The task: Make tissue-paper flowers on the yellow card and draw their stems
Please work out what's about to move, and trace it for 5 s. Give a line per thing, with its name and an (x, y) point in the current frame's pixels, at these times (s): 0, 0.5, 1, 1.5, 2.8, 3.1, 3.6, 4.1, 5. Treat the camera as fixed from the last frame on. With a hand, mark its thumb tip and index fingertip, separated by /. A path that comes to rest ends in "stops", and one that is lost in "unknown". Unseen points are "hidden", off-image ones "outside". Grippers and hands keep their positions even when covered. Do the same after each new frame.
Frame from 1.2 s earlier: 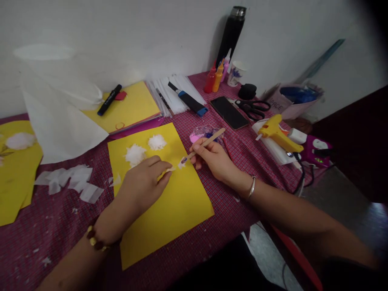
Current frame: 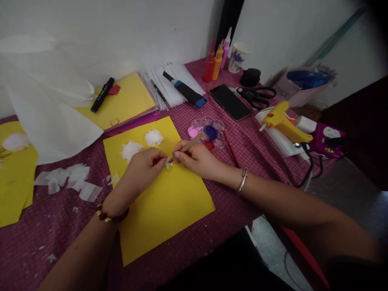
wooden craft stick: (187, 146) (194, 138) (192, 149) (193, 149) (174, 166) (171, 167) (174, 163) (200, 131) (202, 135)
small white tissue square: (90, 192) (90, 192) (90, 192) (81, 195) (136, 187) (132, 187) (149, 186) (174, 143) (179, 153)
left hand: (165, 160)/(166, 164) (124, 149)/(124, 142) (65, 211)/(69, 210) (73, 199)/(77, 200) (129, 187)/(134, 185) (135, 189)/(135, 188) (140, 193)/(149, 189) (168, 154)/(174, 148) (164, 160)/(165, 155)
right hand: (175, 154)/(175, 159) (180, 141)/(182, 147) (179, 153)/(181, 157) (180, 153)/(182, 157) (160, 171)/(155, 173) (160, 171)/(156, 170) (166, 162)/(154, 165) (193, 121)/(190, 137) (191, 129)/(191, 140)

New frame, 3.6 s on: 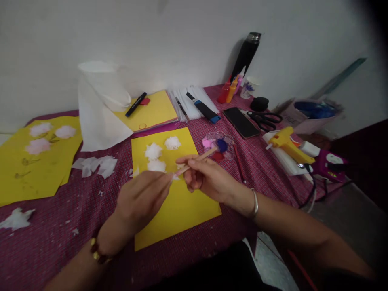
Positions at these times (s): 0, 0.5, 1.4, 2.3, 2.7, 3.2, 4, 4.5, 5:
wooden craft stick: (196, 161) (220, 139) (217, 144) (220, 142) (213, 146) (206, 151) (202, 146) (207, 155) (206, 157)
small white tissue square: (174, 176) (200, 145) (197, 156) (199, 155) (196, 161) (188, 164) (185, 163) hidden hidden
left hand: (165, 182)/(174, 179) (195, 152)/(198, 149) (180, 162)/(180, 158) (184, 163)/(182, 168) (181, 162)/(179, 166) (179, 161)/(178, 164) (173, 153)/(177, 151) (127, 209)/(135, 204) (132, 209)/(137, 206)
right hand: (191, 159)/(179, 161) (217, 131)/(211, 142) (208, 139)/(207, 147) (209, 136)/(209, 145) (201, 146)/(203, 152) (194, 153)/(197, 158) (193, 146)/(194, 152) (195, 155)/(197, 165) (194, 159)/(195, 167)

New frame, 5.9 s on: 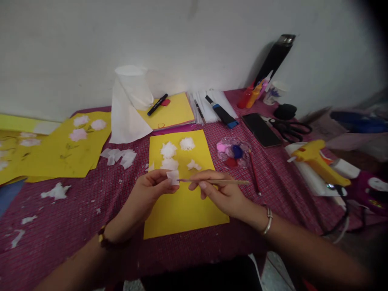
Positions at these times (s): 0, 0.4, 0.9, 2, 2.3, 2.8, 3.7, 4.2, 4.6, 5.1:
wooden craft stick: (213, 181) (212, 182) (214, 177) (227, 155) (232, 153) (230, 153) (217, 155) (223, 159) (220, 157) (220, 157)
small white tissue square: (173, 177) (178, 180) (178, 175) (210, 160) (210, 165) (209, 166) (198, 166) hidden hidden hidden
left hand: (176, 181)/(175, 176) (178, 182)/(181, 176) (178, 176)/(173, 170) (208, 164)/(213, 152) (194, 162)/(195, 159) (194, 165)/(195, 169) (196, 159)/(192, 165) (121, 149)/(121, 150) (130, 166)/(124, 169) (121, 165)/(119, 169)
right hand: (200, 184)/(190, 181) (199, 184)/(188, 180) (199, 179)/(191, 176) (224, 150)/(225, 152) (224, 150)/(224, 153) (221, 152)/(222, 156) (207, 156)/(207, 160) (212, 158)/(211, 165) stops

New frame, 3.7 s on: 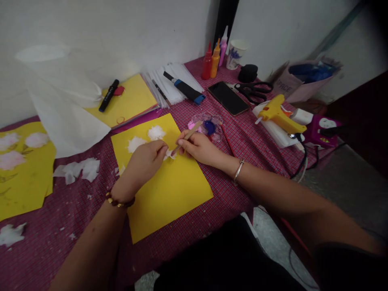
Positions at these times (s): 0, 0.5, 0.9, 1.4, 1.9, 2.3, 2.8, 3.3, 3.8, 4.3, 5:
wooden craft stick: (187, 137) (192, 140) (190, 139) (189, 139) (187, 155) (185, 156) (187, 153) (192, 141) (193, 132) (197, 127) (191, 137)
small white tissue square: hidden hidden hidden (71, 181) (145, 161) (151, 166) (150, 165) (166, 158) (174, 142) (183, 137) (175, 153)
left hand: (167, 148)/(166, 156) (64, 165)/(70, 165) (94, 178)/(90, 183) (79, 182)/(79, 186) (155, 168)/(153, 169) (154, 170)/(158, 171) (151, 167)/(154, 172) (163, 161)/(169, 157) (175, 148)/(179, 140) (173, 160)/(178, 159) (166, 152)/(169, 156)
right hand: (177, 142)/(179, 146) (180, 143)/(182, 150) (181, 141)/(182, 148) (180, 141)/(181, 147) (178, 159)/(171, 159) (176, 160)/(168, 161) (175, 159)/(172, 158) (181, 140)/(175, 141) (190, 121)/(187, 131) (197, 115)/(195, 128) (179, 138)/(184, 142)

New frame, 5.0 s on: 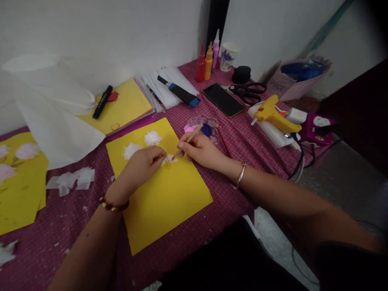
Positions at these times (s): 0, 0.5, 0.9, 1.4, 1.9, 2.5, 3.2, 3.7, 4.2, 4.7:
wooden craft stick: (187, 141) (184, 144) (194, 135) (181, 152) (182, 150) (181, 161) (183, 157) (190, 147) (197, 133) (197, 131)
small white tissue square: hidden hidden hidden hidden (63, 187) (142, 171) (145, 177) (160, 168) (173, 146) (182, 147)
left hand: (162, 158)/(166, 161) (164, 156)/(168, 159) (113, 171)/(118, 165) (61, 200)/(68, 192) (75, 189)/(80, 188) (150, 178)/(149, 177) (146, 180)/(148, 172) (158, 175)/(164, 167) (175, 149)/(179, 147) (167, 165)/(174, 167)
right hand: (175, 144)/(180, 147) (175, 146)/(177, 153) (182, 131)/(182, 140) (174, 151)/(176, 159) (173, 151)/(177, 159) (171, 167)/(167, 167) (173, 161)/(170, 161) (180, 144)/(172, 154) (186, 131)/(183, 136) (190, 130)/(189, 135)

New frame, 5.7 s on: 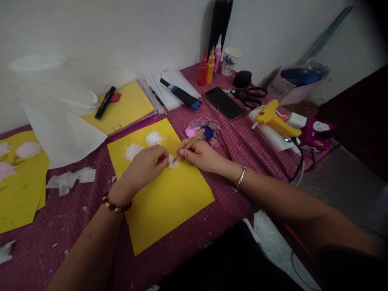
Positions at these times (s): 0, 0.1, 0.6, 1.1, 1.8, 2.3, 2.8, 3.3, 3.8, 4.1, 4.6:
wooden craft stick: (189, 145) (189, 145) (190, 144) (190, 147) (190, 148) (189, 150) (191, 154) (192, 162) (189, 160) (188, 155) (194, 151)
small white tissue square: hidden hidden hidden hidden hidden (86, 177) (126, 185) (159, 174) (156, 177) (155, 178) (170, 169)
left hand: (166, 159)/(166, 163) (166, 159)/(166, 163) (163, 156)/(161, 160) (61, 187)/(65, 186) (81, 182)/(84, 183) (89, 179)/(87, 184) (132, 191)/(127, 182) (160, 182)/(163, 180) (154, 186)/(160, 181) (154, 182)/(161, 182) (165, 182)/(177, 175)
right hand: (178, 151)/(179, 157) (178, 151)/(179, 157) (179, 148)/(180, 155) (176, 155)/(180, 163) (175, 158)/(179, 164) (174, 159)/(179, 167) (176, 160)/(173, 165) (176, 169)/(169, 173) (177, 164)/(171, 167) (178, 158)/(175, 162) (181, 152)/(173, 164)

